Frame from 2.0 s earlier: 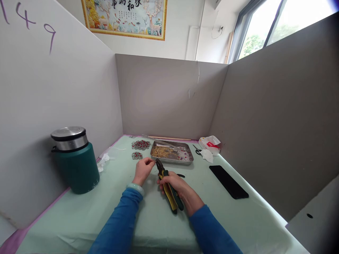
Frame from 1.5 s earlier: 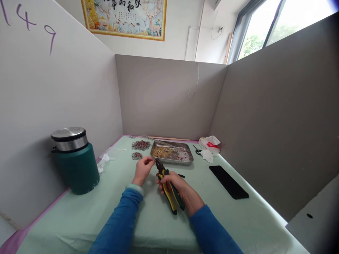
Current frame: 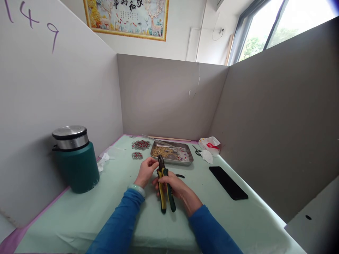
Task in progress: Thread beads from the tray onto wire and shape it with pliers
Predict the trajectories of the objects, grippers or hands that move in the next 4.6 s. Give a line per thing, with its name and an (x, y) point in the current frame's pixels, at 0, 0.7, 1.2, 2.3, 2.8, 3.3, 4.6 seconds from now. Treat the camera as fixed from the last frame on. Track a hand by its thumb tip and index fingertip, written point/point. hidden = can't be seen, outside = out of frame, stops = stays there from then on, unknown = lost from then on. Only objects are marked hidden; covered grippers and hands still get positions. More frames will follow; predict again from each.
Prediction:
left hand: (160, 163)/(157, 165) (158, 163)/(157, 165) (158, 164)/(157, 166) (157, 161)/(156, 159) (157, 161)/(157, 160) (156, 160)/(157, 158) (158, 164)/(160, 165)

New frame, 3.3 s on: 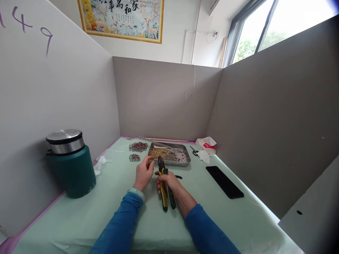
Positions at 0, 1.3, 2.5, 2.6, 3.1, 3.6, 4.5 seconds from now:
yellow and green cutting pliers: (164, 180) (164, 181) (164, 181) (164, 181) (164, 180) (171, 170) (165, 165)
left hand: (154, 162)/(155, 160) (156, 165)/(157, 166) (155, 164)/(155, 163) (155, 163)/(155, 162) (154, 162)/(153, 158) (175, 195)/(164, 167) (166, 180)/(163, 176)
right hand: (159, 180)/(157, 174) (158, 180)/(158, 182) (158, 182)/(155, 176) (158, 182)/(155, 176) (158, 180)/(157, 177) (165, 168)/(166, 161) (157, 166)/(158, 163)

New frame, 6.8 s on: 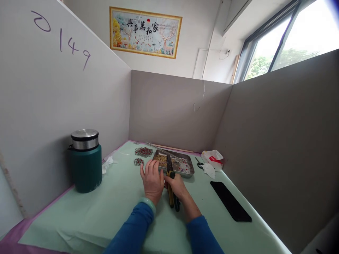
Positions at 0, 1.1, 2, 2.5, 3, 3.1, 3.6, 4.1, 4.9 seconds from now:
yellow and green cutting pliers: (172, 179) (169, 184) (168, 186) (168, 185) (168, 185) (168, 185) (168, 186) (169, 184) (177, 172)
left hand: (161, 170)/(161, 162) (158, 168)/(159, 170) (156, 168)/(157, 169) (160, 171)/(161, 171) (160, 171)/(160, 173) (160, 170)/(160, 173) (160, 171)/(159, 175) (161, 169)/(159, 167) (176, 186)/(169, 172)
right hand: (165, 177)/(166, 184) (163, 181)/(162, 182) (163, 185)/(161, 181) (163, 184)/(162, 180) (163, 184)/(161, 183) (162, 184)/(161, 184) (163, 186)/(162, 185) (164, 183)/(163, 184) (171, 168)/(174, 162)

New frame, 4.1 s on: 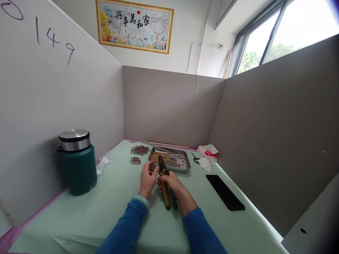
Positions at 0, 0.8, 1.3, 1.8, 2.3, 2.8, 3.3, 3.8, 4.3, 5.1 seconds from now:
yellow and green cutting pliers: (166, 180) (174, 168) (176, 169) (176, 170) (169, 178) (164, 181) (165, 184) stops
left hand: (157, 167)/(155, 164) (173, 182)/(165, 169) (167, 185)/(167, 179) (174, 190)/(174, 172) (156, 170)/(156, 163) (155, 170)/(158, 169) (154, 168)/(156, 169) (153, 168)/(155, 169) (155, 170)/(157, 170) (155, 170)/(158, 169)
right hand: (160, 179)/(160, 181) (167, 165)/(170, 158) (169, 163)/(169, 159) (170, 164)/(171, 160) (160, 174)/(159, 174) (159, 181)/(158, 182) (158, 182)/(157, 179) stops

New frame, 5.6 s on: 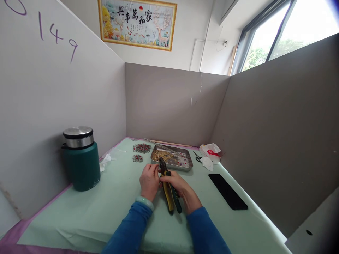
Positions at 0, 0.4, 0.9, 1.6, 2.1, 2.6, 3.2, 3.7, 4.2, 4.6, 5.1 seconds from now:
yellow and green cutting pliers: (168, 182) (167, 182) (168, 182) (168, 180) (178, 168) (177, 167) (177, 166) (185, 168) (172, 179) stops
left hand: (156, 168)/(159, 166) (157, 169)/(159, 166) (157, 169)/(159, 167) (157, 168)/(158, 160) (177, 192)/(173, 164) (172, 182)/(167, 174) (171, 182)/(166, 174) (176, 183)/(177, 171) (156, 169)/(156, 162) (157, 168)/(157, 164) (157, 168)/(158, 167)
right hand: (160, 180)/(159, 177) (160, 179)/(158, 175) (160, 178)/(160, 180) (160, 171)/(160, 172) (174, 162)/(176, 157) (170, 162)/(172, 157) (168, 161)/(169, 159) (181, 159)/(179, 157) (163, 174)/(162, 173) (158, 174)/(162, 181) (160, 173)/(164, 178)

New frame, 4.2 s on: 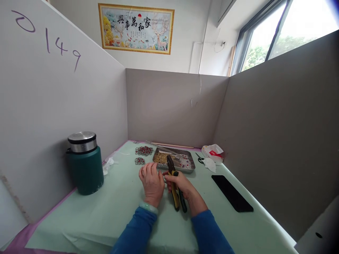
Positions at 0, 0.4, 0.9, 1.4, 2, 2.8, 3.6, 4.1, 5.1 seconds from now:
yellow and green cutting pliers: (174, 181) (170, 182) (173, 181) (174, 181) (174, 181) (174, 182) (201, 181) (202, 186) (202, 186)
left hand: (158, 171)/(158, 164) (159, 170)/(159, 166) (159, 170)/(161, 169) (163, 170)/(163, 169) (164, 169)/(166, 169) (163, 171)/(164, 171) (157, 170)/(160, 170) (159, 168)/(158, 170) (162, 168)/(162, 168)
right hand: (165, 176)/(164, 175) (160, 176)/(164, 183) (163, 175)/(167, 180) unknown

